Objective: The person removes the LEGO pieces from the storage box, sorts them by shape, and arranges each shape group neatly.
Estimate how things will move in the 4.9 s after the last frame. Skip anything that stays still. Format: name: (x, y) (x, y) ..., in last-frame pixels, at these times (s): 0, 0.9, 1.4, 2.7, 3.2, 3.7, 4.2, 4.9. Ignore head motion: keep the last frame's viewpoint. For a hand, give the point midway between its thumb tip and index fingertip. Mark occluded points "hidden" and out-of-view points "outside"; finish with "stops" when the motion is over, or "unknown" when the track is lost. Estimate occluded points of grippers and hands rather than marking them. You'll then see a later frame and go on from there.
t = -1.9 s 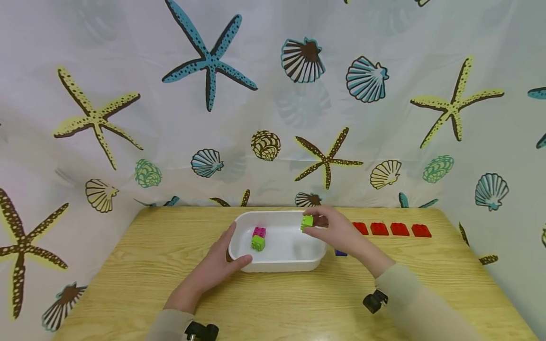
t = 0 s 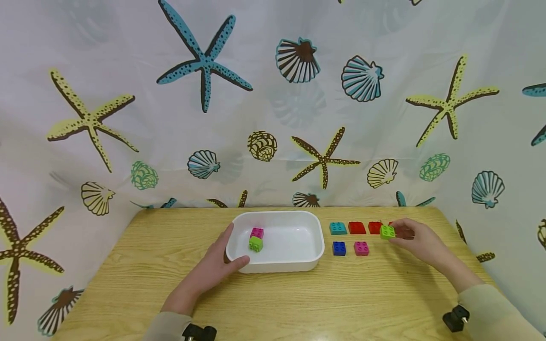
lime green square brick: (387, 232) (386, 243) (384, 246) stops
right hand: (362, 227) (362, 237) (360, 239) (360, 241) (358, 227) (321, 221) (278, 229) (248, 231)

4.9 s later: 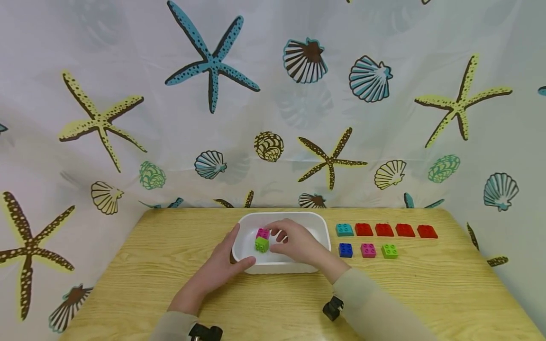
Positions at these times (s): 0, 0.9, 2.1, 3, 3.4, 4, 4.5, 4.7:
lime green square brick: (261, 244) (261, 243) (263, 247) (263, 250) (265, 246) (275, 238) (294, 236) (300, 237)
right hand: (254, 232) (247, 235) (250, 238) (252, 242) (253, 240) (262, 231) (278, 229) (285, 230)

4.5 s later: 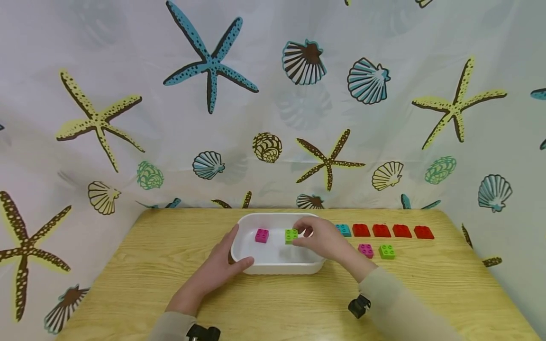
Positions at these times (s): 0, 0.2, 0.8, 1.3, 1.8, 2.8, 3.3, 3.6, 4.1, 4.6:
lime green square brick: (292, 237) (298, 237) (337, 238) (378, 235) (409, 240) (409, 251) stops
right hand: (276, 230) (283, 231) (317, 232) (354, 229) (382, 232) (383, 241) (382, 240) (382, 231) (342, 219) (303, 217)

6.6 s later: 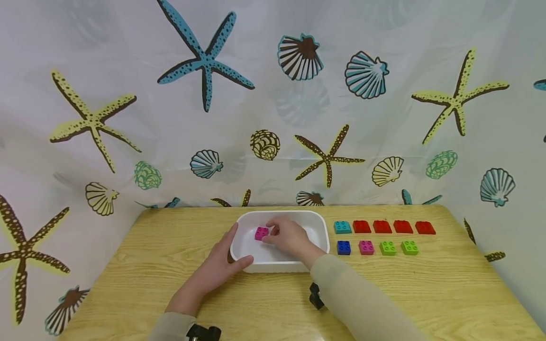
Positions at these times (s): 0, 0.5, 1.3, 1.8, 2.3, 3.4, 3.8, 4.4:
pink square brick: (262, 233) (262, 233) (262, 234) (263, 234) (265, 228) (281, 230) (294, 231) (329, 232)
right hand: (252, 227) (251, 228) (251, 229) (251, 229) (253, 223) (268, 225) (279, 226) (312, 226)

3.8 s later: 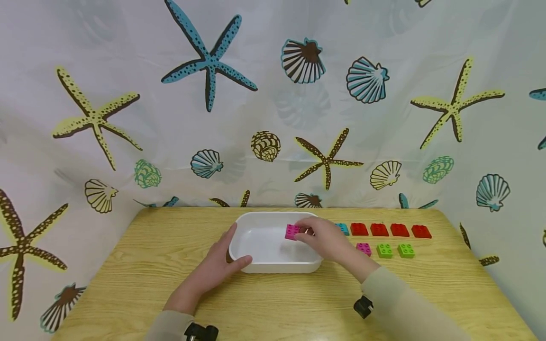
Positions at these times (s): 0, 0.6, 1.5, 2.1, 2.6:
pink square brick: (293, 232) (328, 233) (397, 233) (425, 236) (435, 242)
right hand: (278, 227) (311, 227) (373, 227) (399, 229) (409, 235)

